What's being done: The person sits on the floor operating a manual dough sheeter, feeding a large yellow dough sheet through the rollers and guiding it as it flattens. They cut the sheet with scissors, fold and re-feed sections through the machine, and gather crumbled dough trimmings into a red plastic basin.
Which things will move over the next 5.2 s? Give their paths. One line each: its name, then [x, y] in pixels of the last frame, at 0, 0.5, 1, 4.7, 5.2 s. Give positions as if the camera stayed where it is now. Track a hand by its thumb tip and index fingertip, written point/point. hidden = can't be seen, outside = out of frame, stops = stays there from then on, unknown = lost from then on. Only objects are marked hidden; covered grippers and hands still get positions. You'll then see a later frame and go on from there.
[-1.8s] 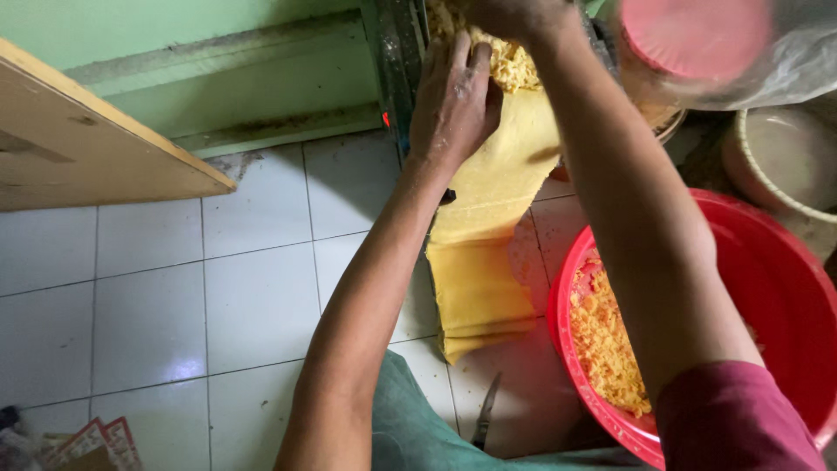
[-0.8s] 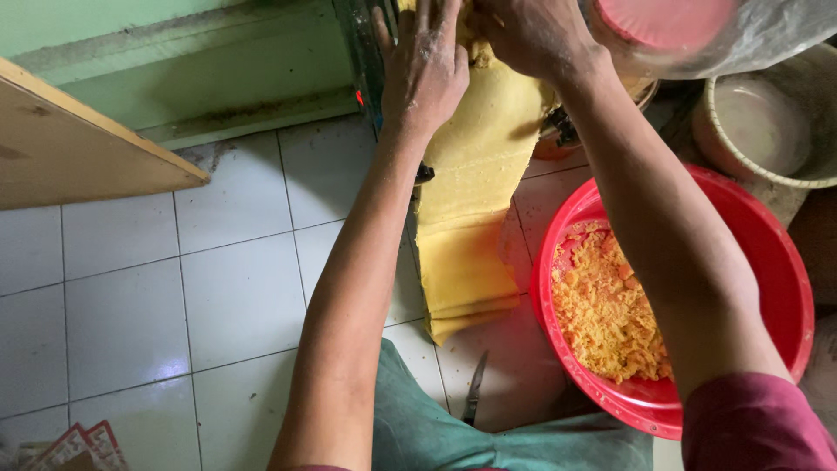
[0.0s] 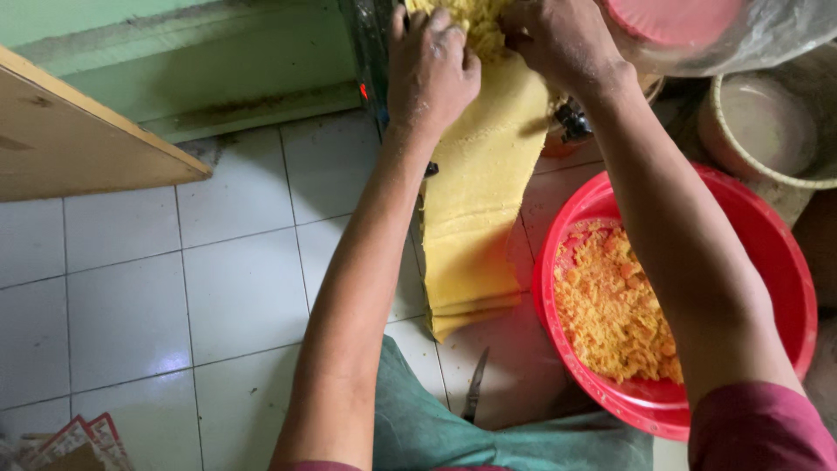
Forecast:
clump of crumbled yellow dough: [481, 24] [489, 48] [496, 23] hidden [521, 19]
left hand: [466, 48]/[462, 37] [459, 37]/outside [477, 55]/outside [453, 45]/[451, 12] [438, 36]/outside

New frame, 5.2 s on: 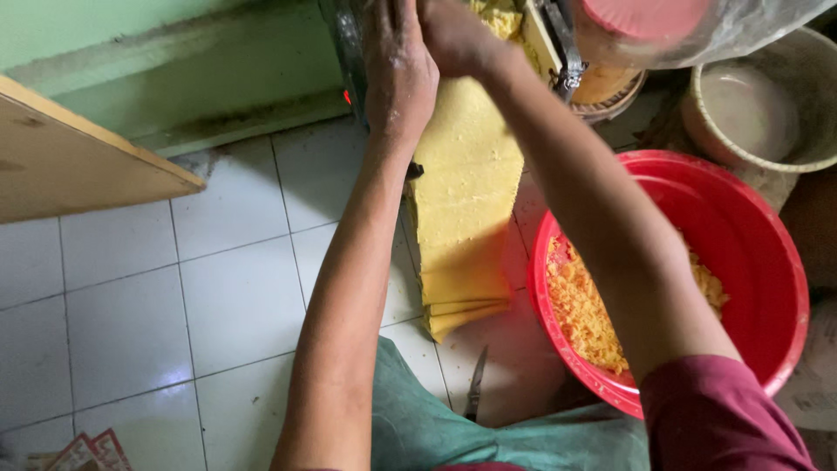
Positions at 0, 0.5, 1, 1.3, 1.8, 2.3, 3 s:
clump of crumbled yellow dough: [497, 18] [474, 18] [454, 19] hidden hidden hidden hidden
left hand: [416, 40]/outside [448, 43]/[444, 22] [454, 49]/[442, 25] [447, 45]/[437, 31] [451, 30]/[438, 13] [426, 70]/[413, 64] [451, 92]/[436, 84]
right hand: [394, 34]/[391, 17] [455, 32]/[456, 27] [456, 42]/[453, 31] [451, 36]/[449, 30] [480, 61]/[468, 13] [592, 366]/[606, 298] [589, 385]/[534, 343]

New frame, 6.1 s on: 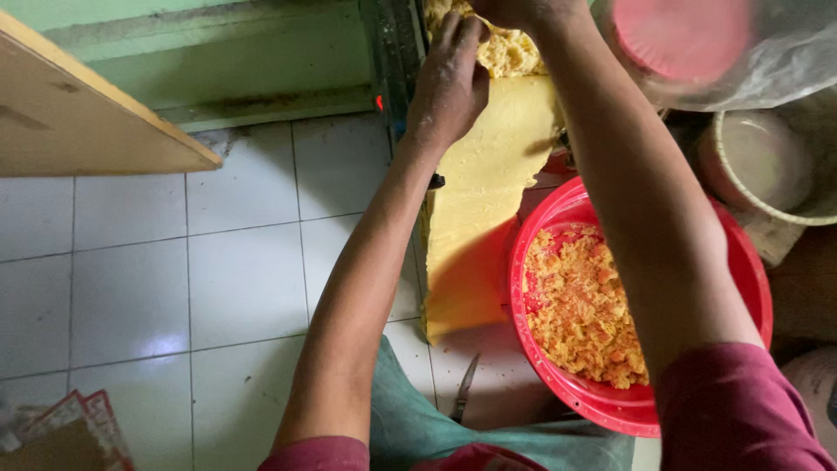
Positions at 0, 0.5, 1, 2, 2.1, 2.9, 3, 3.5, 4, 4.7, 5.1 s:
yellow dough sheet: [477, 196] [477, 196] [477, 196] [477, 196] [477, 196] [477, 196] [477, 196] [477, 196] [477, 196] [481, 186] [493, 173]
clump of crumbled yellow dough: [504, 46] [475, 8] [495, 70] [508, 51] [506, 63] [497, 40] [496, 40] [511, 48] [510, 42] [493, 52] [493, 52]
left hand: [473, 67]/[482, 30] [479, 51]/outside [474, 11]/outside [470, 61]/[465, 29] [475, 59]/[468, 22] [480, 64]/[477, 63] [478, 66]/[476, 68] [481, 70]/[492, 27] [487, 68]/[492, 64] [420, 185]/[421, 171] [444, 229]/[438, 221]

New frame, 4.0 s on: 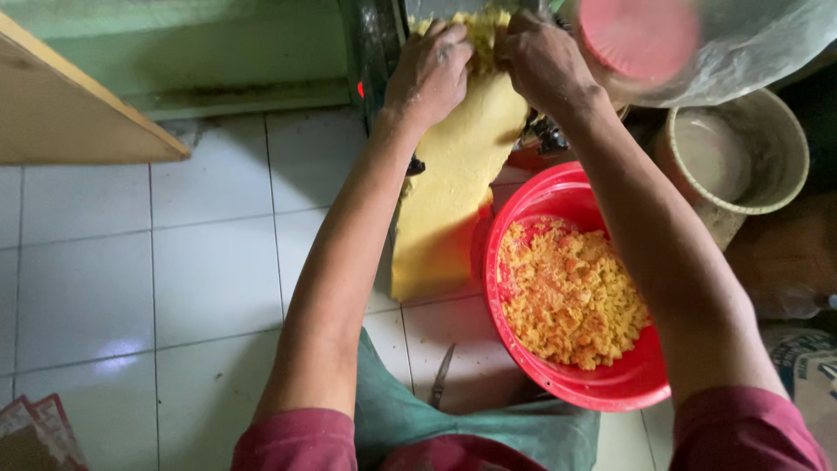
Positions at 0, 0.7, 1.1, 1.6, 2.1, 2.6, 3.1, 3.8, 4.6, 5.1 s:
yellow dough sheet: [451, 190] [455, 177] [466, 163] [467, 163] [467, 163] [467, 163] [467, 163] [452, 167] [463, 181] [580, 3]
clump of crumbled yellow dough: [481, 39] [465, 48] [465, 48] [465, 36] [463, 32] [451, 29] [433, 75] [463, 53] [464, 47] hidden
left hand: [461, 60]/[466, 57] [395, 176]/[396, 163] [420, 218]/[414, 211] [446, 53]/[456, 26] [449, 80]/[455, 63] [456, 41]/[428, 16] [439, 161]/[428, 157] [431, 244]/[423, 236] [447, 274]/[448, 262] outside
right hand: [508, 59]/[495, 56] [499, 163]/[489, 151] [505, 186]/[502, 178] [488, 43]/[475, 34] [494, 76]/[474, 68] [461, 38]/[465, 15] unknown

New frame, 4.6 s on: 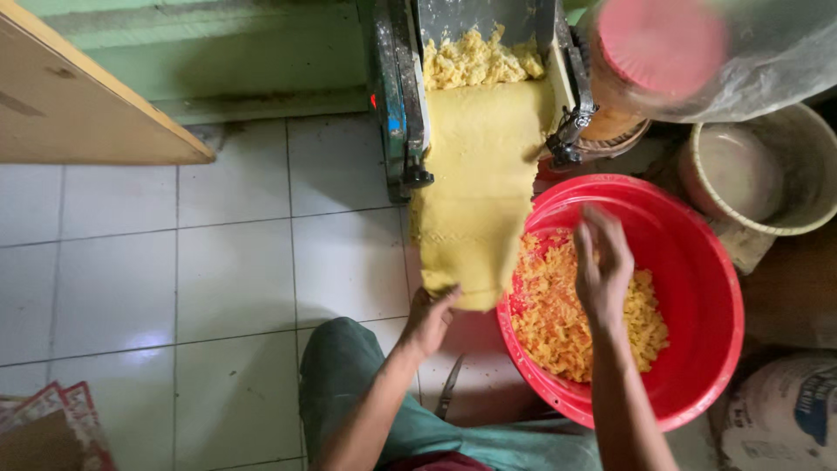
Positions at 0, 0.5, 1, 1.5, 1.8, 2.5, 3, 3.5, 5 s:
yellow dough sheet: [477, 194] [588, 32] [517, 47] [482, 55] [478, 48] stops
left hand: [458, 285]/[461, 272] outside unknown
right hand: [580, 230]/[585, 209] [608, 345]/[616, 330] [594, 347]/[601, 334] [594, 183]/[597, 168] [504, 378]/[516, 324] [513, 185]/[505, 176] [512, 188]/[506, 182] [654, 159]/[655, 142] [519, 355]/[529, 327]

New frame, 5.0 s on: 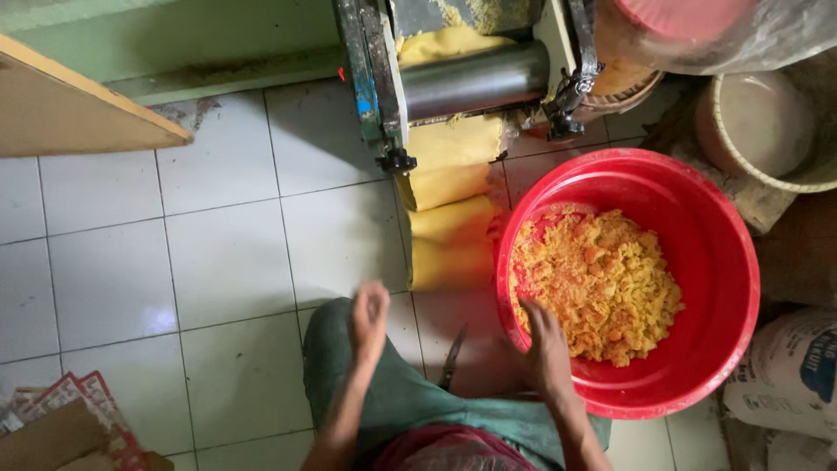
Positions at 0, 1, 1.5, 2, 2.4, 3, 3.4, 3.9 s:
yellow dough sheet: [451, 203] [451, 203] [451, 203] [442, 231] [453, 238] [447, 269] [440, 263] [447, 265]
left hand: [387, 293]/[384, 285] [415, 309]/[408, 291] [427, 198]/[390, 184] [429, 203]/[406, 191] [445, 295]/[440, 272] [450, 367]/[428, 305] [467, 356]/[451, 314] [436, 277]/[422, 265]
right hand: [520, 328]/[530, 300] [510, 345]/[517, 321] [479, 191]/[501, 185] [455, 182]/[463, 172] [470, 279]/[489, 258] [462, 361]/[492, 329] [480, 333]/[469, 304] [470, 267]/[472, 257]

